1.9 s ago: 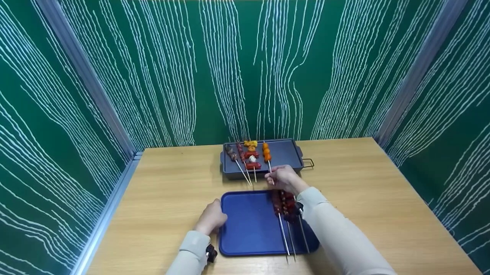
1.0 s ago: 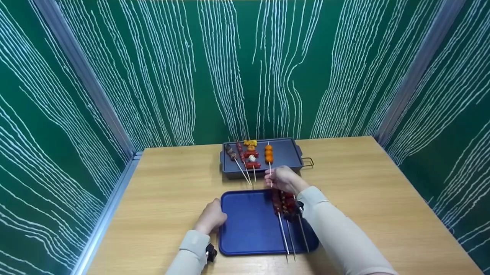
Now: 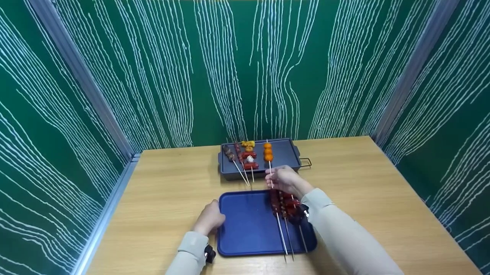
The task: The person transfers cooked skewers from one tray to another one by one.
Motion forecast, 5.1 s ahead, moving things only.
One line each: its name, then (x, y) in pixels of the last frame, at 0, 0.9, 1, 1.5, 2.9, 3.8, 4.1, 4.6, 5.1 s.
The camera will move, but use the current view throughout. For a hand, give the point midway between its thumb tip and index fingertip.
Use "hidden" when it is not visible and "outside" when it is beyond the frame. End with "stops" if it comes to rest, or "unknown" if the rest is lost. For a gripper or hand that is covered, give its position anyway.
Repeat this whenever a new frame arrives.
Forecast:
skewer with three orange balls: (269, 157) (268, 156) (268, 156) (267, 155) (270, 163) (275, 173) (275, 177) (275, 183) (273, 192)
right hand: (277, 174) (277, 175) (277, 175) (277, 176) (281, 186) (285, 196) (285, 200) (284, 206) (283, 215)

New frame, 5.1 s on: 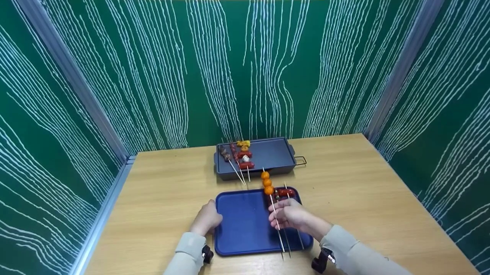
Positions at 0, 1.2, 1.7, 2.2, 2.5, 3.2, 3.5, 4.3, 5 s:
skewer with three orange balls: (269, 190) (264, 206) (265, 208) stops
right hand: (280, 212) (277, 230) (277, 232) (278, 232) (277, 231) (275, 233) (277, 234) (277, 233) (274, 206)

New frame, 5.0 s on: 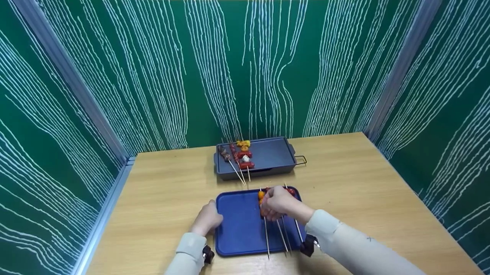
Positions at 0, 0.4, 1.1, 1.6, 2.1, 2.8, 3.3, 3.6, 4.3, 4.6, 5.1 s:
right hand: (274, 206) (273, 193) (264, 179) (264, 171) (261, 169) (260, 170) (260, 172) (259, 173) (259, 172) (260, 175) (260, 177)

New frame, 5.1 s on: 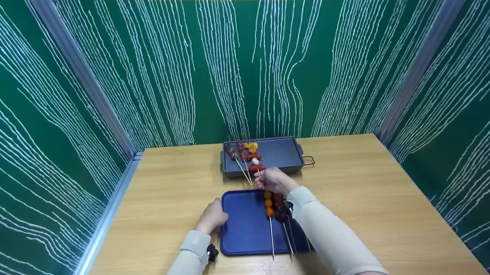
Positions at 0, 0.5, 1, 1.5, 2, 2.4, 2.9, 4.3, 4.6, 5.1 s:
mixed skewer with sausages, mushroom and yellow pieces: (256, 161) (256, 160) (255, 156) (256, 156) (259, 158) (256, 158) (258, 160) (260, 166) (259, 170) (264, 177)
right hand: (267, 177) (267, 175) (265, 172) (266, 174) (267, 176) (265, 177) (267, 179) (268, 187) (269, 190) (274, 199)

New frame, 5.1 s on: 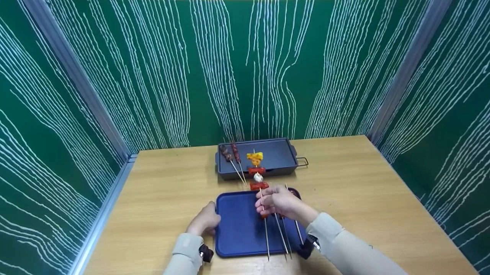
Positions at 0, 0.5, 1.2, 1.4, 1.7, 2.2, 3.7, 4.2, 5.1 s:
mixed skewer with sausages, mushroom and yellow pieces: (258, 177) (258, 184) (262, 193) (262, 195) (263, 198) (261, 204) (254, 216) stops
right hand: (268, 199) (269, 206) (272, 215) (273, 218) (274, 221) (273, 228) (264, 239) (264, 241) (269, 242)

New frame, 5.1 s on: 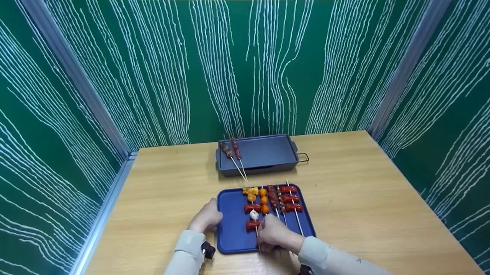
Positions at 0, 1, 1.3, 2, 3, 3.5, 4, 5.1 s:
right hand: (271, 238) (269, 228) (269, 213) (269, 189) (261, 173) (258, 168) (258, 168) (255, 172)

